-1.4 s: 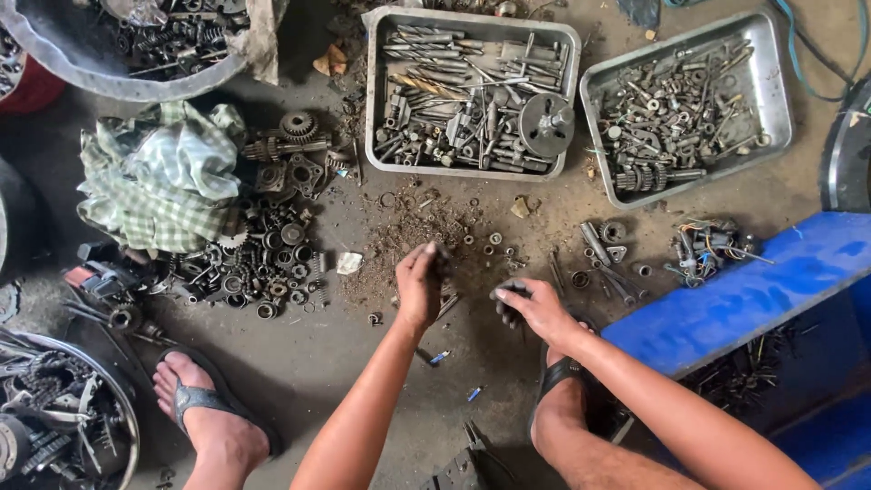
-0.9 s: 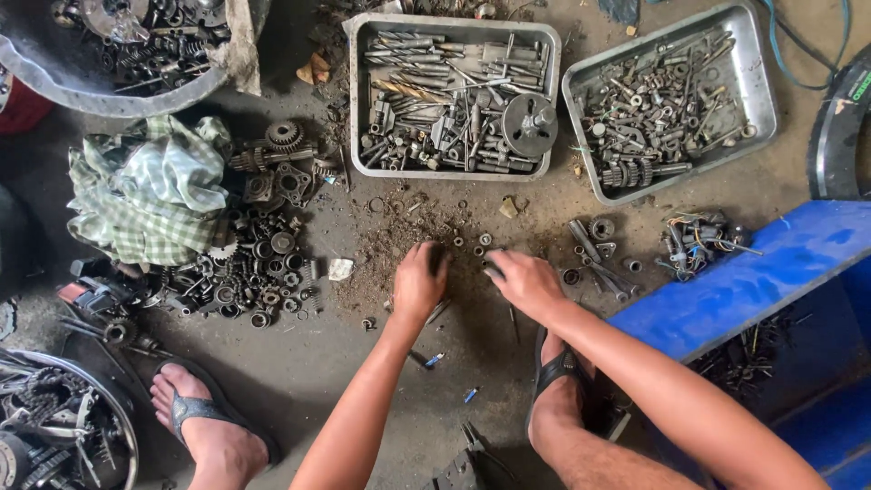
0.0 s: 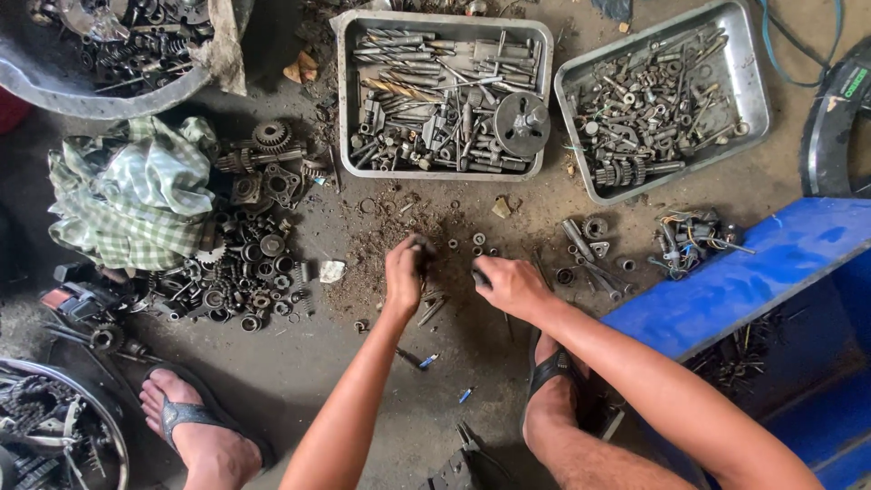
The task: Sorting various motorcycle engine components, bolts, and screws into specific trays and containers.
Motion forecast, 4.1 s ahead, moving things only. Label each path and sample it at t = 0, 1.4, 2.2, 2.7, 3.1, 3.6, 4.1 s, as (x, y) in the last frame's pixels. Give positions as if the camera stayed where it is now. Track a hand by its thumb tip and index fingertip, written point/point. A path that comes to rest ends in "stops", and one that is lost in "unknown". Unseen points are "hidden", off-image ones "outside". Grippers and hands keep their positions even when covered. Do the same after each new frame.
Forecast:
handful of small steel nuts: hidden (433, 265) (442, 269) (448, 280) (453, 288) (460, 298) (457, 296)
left hand: (426, 247)/(435, 252) (416, 245)/(442, 240) (411, 241)/(452, 238) (471, 265)/(464, 246) (452, 250)/(463, 255) (457, 272)/(471, 283) (449, 273)/(464, 274)
right hand: (478, 285)/(477, 268) (499, 244)/(494, 222) (500, 257)/(490, 250) (511, 255)/(511, 247) (515, 255)/(513, 243) (508, 255)/(504, 233) (509, 277)/(513, 260)

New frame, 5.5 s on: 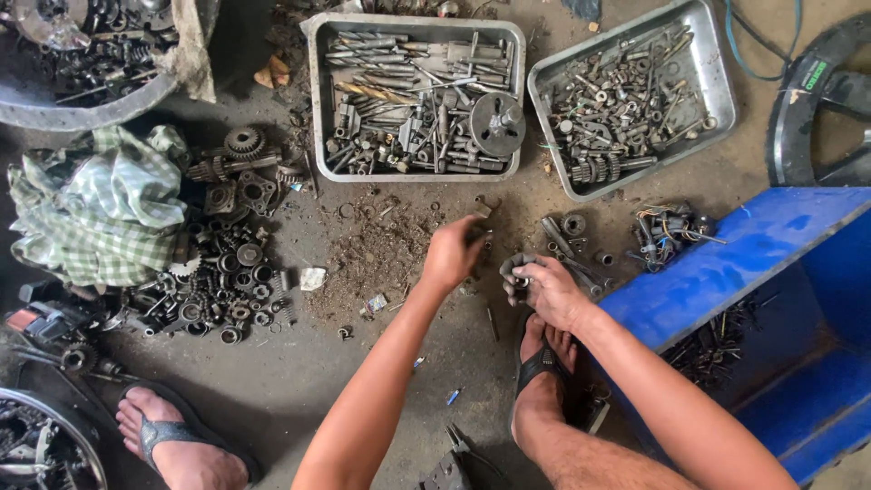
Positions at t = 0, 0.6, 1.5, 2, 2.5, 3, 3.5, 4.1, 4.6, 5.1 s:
handful of small steel nuts: hidden hidden hidden hidden hidden (307, 265) (369, 264) (410, 279) (410, 280) (426, 289)
bunch of flat silver washers: (521, 282) hidden hidden hidden hidden hidden hidden (494, 293) (491, 289) (483, 289)
left hand: (484, 239)/(484, 226) (452, 261)/(445, 253) (313, 260)/(301, 252) (237, 287)/(222, 274) (258, 251)/(256, 251) (279, 250)/(308, 218) (333, 227)/(379, 207) (383, 254)/(425, 218) (392, 263)/(425, 217) (359, 251)/(440, 224)
right hand: (512, 269)/(510, 265) (485, 254)/(487, 239) (481, 261)/(482, 260) (489, 221)/(493, 215) (490, 246)/(495, 242) (488, 258)/(492, 252) (491, 270)/(490, 274) (482, 258)/(476, 268) (505, 247)/(494, 270) (502, 254)/(483, 274)

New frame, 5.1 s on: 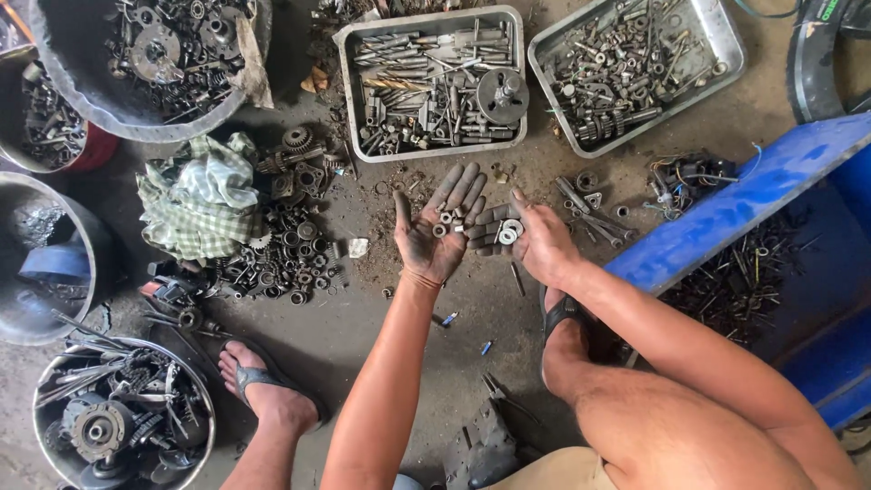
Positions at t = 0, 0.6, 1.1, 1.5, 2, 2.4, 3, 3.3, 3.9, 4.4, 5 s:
handful of small steel nuts: (449, 223) (447, 223) (447, 222) (454, 221) (457, 215) (464, 213) hidden hidden hidden hidden hidden
left hand: (391, 191)/(458, 165) (380, 194)/(456, 168) (378, 193)/(456, 168) (385, 192)/(467, 166) (400, 185)/(465, 164) (437, 181)/(468, 178) (537, 52)/(531, 80) (447, 187)/(442, 180) (458, 217)/(451, 211) (445, 270)/(446, 258) (443, 264)/(439, 251)
right hand: (524, 196)/(508, 218) (526, 182)/(477, 218) (521, 184)/(477, 216) (497, 204)/(498, 218) (503, 215)/(508, 225) (501, 235)/(506, 244) (516, 232)/(519, 243) (518, 259)/(520, 256) (512, 273)/(520, 268) (485, 254)/(488, 254) (477, 266)/(477, 263)

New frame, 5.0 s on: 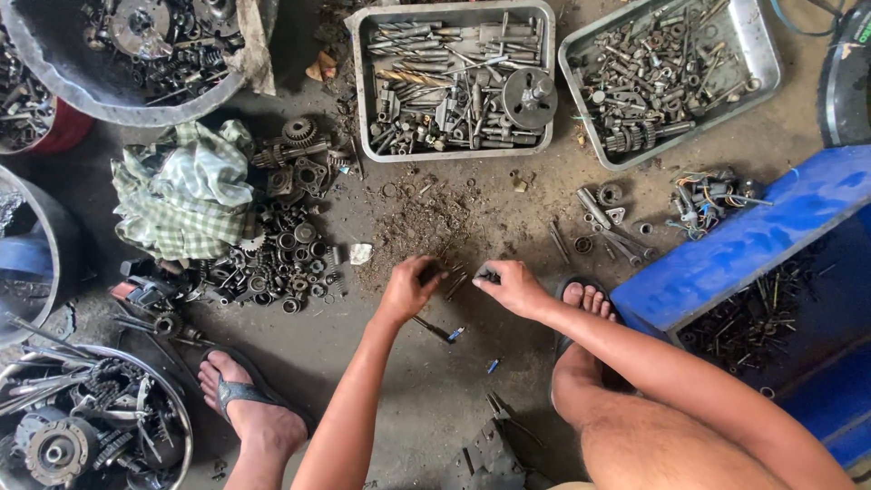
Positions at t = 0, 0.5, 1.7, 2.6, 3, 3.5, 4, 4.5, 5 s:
short steel bit: (456, 284) (456, 284) (455, 274) (472, 258) (468, 247) hidden hidden hidden hidden
thin steel bit: (444, 272) (462, 260) (444, 264) (469, 253) (465, 243) hidden hidden hidden hidden
left hand: (445, 280)/(441, 265) (468, 265)/(462, 253) (450, 290)/(446, 285) (476, 267)/(472, 262) (473, 255)/(468, 252) (422, 142)/(421, 155) (408, 85)/(397, 103) (463, 112)/(447, 110) (396, 198)/(391, 207)
right hand: (480, 283)/(480, 280) (480, 246)/(486, 256) (485, 285)/(487, 279) (481, 262)/(480, 256) (480, 256)/(487, 248) (485, 148)/(487, 132) (501, 255)/(505, 235) (508, 253)/(511, 246) (523, 288)/(534, 281)

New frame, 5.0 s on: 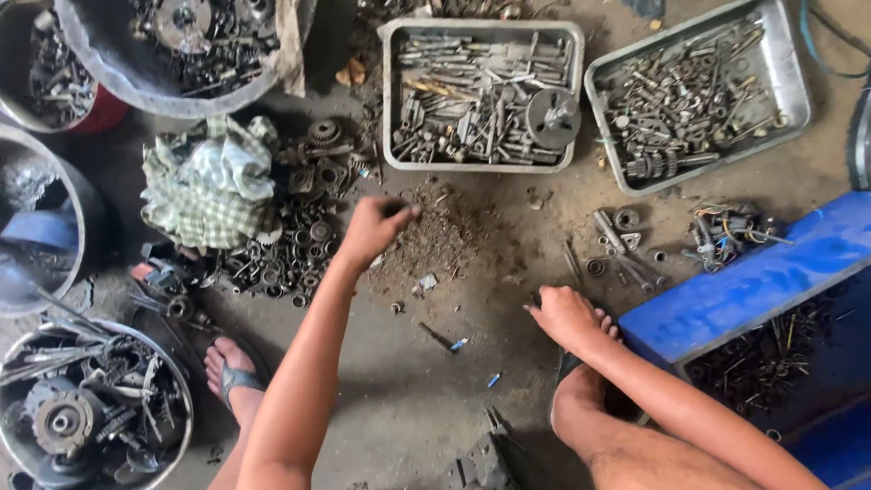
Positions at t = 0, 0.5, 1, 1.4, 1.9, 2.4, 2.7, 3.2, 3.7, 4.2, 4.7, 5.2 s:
bunch of flat silver washers: hidden hidden hidden hidden (508, 264) (505, 262) (517, 264) (355, 203) hidden hidden hidden hidden
long dark drill bit: (435, 335) (466, 258) (499, 177) hidden hidden hidden hidden hidden hidden hidden hidden hidden
small round metal collar: (397, 308) (397, 308) (397, 308) (397, 308) (397, 308) (397, 308) (397, 308) (397, 308) (397, 308) (397, 308) (397, 308) (418, 305)
left hand: (418, 214)/(413, 222) (450, 338)/(447, 335) (510, 187)/(502, 194) (436, 140)/(472, 146) (401, 207)/(454, 188) (448, 227)/(448, 211) (438, 232)/(448, 229) (410, 252)/(408, 246) (349, 250)/(357, 247) outside (435, 290)/(432, 280) (415, 319)/(416, 303)
right hand: (535, 312)/(545, 305) (520, 312)/(532, 306) (506, 246)/(507, 244) (518, 274)/(521, 272) (524, 217)/(486, 242) (537, 212)/(482, 232) (509, 237)/(502, 238) (318, 185)/(331, 199) (236, 210)/(265, 199) (575, 313)/(576, 304) (543, 326)/(549, 312) (529, 315)/(536, 302)

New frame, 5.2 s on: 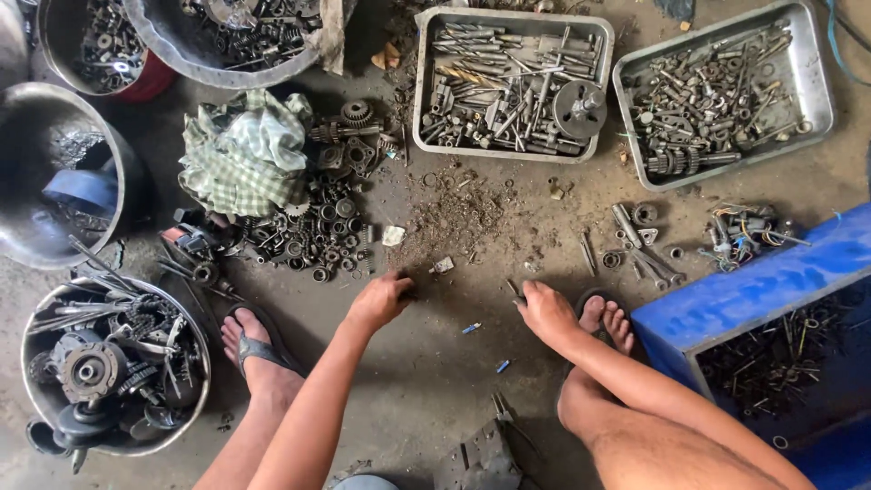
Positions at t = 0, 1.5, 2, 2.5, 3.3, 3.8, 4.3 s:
small flat silver metal piece: (442, 265) (442, 265) (435, 251) (430, 252) hidden hidden hidden
left hand: (407, 304)/(409, 289) (418, 251)/(408, 237) (431, 268)/(422, 255) (459, 286)/(454, 277) (464, 230)/(465, 224) (462, 242)/(455, 238) (462, 206)/(453, 204)
right hand: (519, 309)/(526, 297) (517, 273)/(521, 272) (492, 255)/(491, 261) (497, 277)/(503, 283) (506, 269)/(507, 264) (507, 238)/(504, 231) (487, 233)/(485, 222)

